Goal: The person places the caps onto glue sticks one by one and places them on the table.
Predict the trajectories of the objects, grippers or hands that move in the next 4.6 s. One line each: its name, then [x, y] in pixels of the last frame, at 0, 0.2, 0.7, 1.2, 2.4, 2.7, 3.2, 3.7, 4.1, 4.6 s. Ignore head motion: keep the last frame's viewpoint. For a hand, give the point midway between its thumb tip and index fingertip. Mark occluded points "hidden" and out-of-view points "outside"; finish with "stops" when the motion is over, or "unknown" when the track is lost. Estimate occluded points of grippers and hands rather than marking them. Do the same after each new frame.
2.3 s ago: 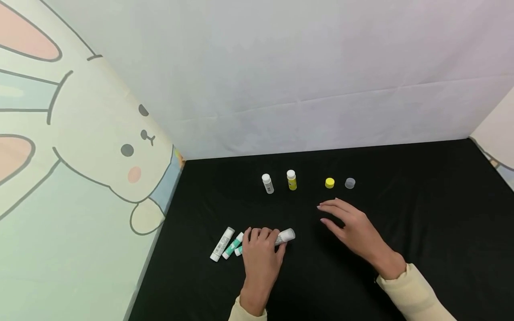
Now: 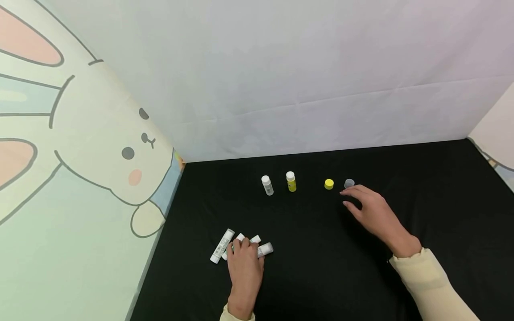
left hand: [258, 258] [257, 258] [256, 258] [267, 249] [270, 213] [270, 210] [267, 205] [267, 199] [267, 196] [265, 193]
right hand: [346, 201] [347, 201] [351, 197] [353, 192] [355, 186] [356, 186] [354, 185] [352, 185] stops

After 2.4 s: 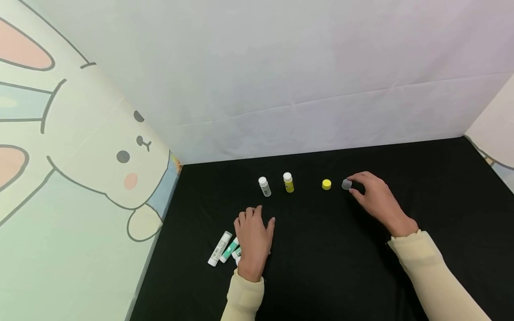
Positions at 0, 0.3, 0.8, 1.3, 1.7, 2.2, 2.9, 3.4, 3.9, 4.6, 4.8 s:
left hand: [268, 215] [267, 211] [264, 206] [264, 201] [264, 197] [263, 194] [263, 192] stops

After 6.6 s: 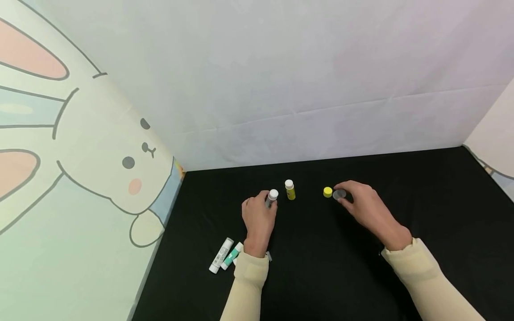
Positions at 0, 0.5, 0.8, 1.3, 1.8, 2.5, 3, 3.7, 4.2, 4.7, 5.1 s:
white glue stick: [271, 200] [277, 205] [279, 207] [285, 212] [287, 216] [287, 222] [287, 223] stops
clear plastic cap: [339, 194] [334, 197] [330, 199] [323, 204] [315, 211] [309, 221] [305, 225] stops
left hand: [274, 199] [280, 204] [284, 206] [291, 212] [294, 216] [297, 222] [297, 224] [301, 225] stops
right hand: [341, 197] [335, 200] [331, 203] [324, 209] [316, 216] [311, 226] [308, 231] stops

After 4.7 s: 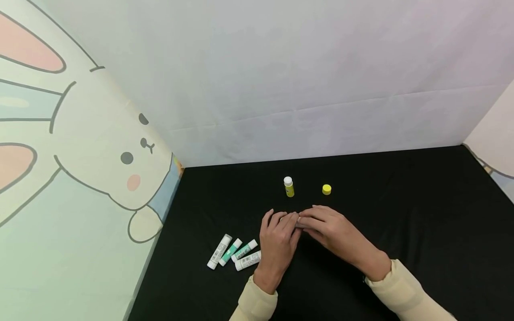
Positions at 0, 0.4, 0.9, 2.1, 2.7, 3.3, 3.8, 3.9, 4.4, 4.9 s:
white glue stick: [288, 222] [289, 223] [289, 224] [289, 226] [289, 227] [287, 230] [287, 232] [287, 233] [287, 236] [287, 240]
clear plastic cap: [303, 223] [302, 224] [301, 226] [300, 227] [298, 228] [297, 230] [297, 233] [298, 234] [298, 237] [300, 240]
left hand: [302, 221] [303, 222] [302, 223] [301, 226] [300, 227] [300, 229] [300, 231] [301, 232] [300, 236] [298, 241]
right hand: [304, 230] [305, 230] [302, 232] [303, 233] [301, 235] [300, 238] [301, 242] [302, 242] [302, 244] [306, 241]

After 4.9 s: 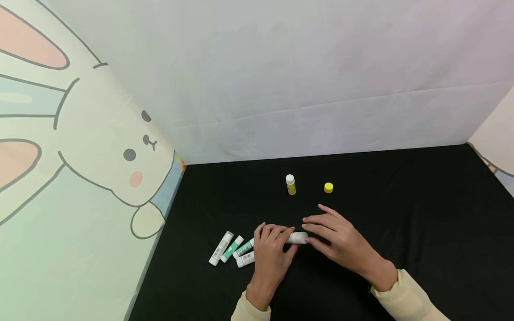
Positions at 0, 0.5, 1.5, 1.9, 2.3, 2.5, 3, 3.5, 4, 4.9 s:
white glue stick: [288, 238] [289, 242] [288, 248] [284, 250] [280, 254] [279, 255] [276, 257] [273, 261] [268, 259] [267, 260]
clear plastic cap: [301, 238] [302, 240] [300, 241] [296, 243] [292, 248] [291, 250] [288, 253] [284, 256] [278, 254] [277, 255]
left hand: [299, 239] [301, 242] [297, 248] [292, 251] [289, 255] [286, 257] [282, 260] [278, 264] [272, 263] [269, 265]
right hand: [307, 238] [310, 235] [319, 227] [325, 220] [330, 216] [328, 212] [334, 211] [334, 208] [334, 204] [337, 201]

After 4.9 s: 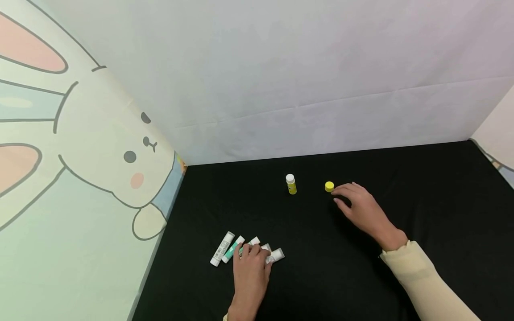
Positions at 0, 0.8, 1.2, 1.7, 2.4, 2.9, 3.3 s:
left hand: [270, 265] [281, 242] [283, 226] [285, 209] [287, 198] [288, 192] [289, 187]
right hand: [337, 200] [338, 193] [337, 191] [335, 190] stops

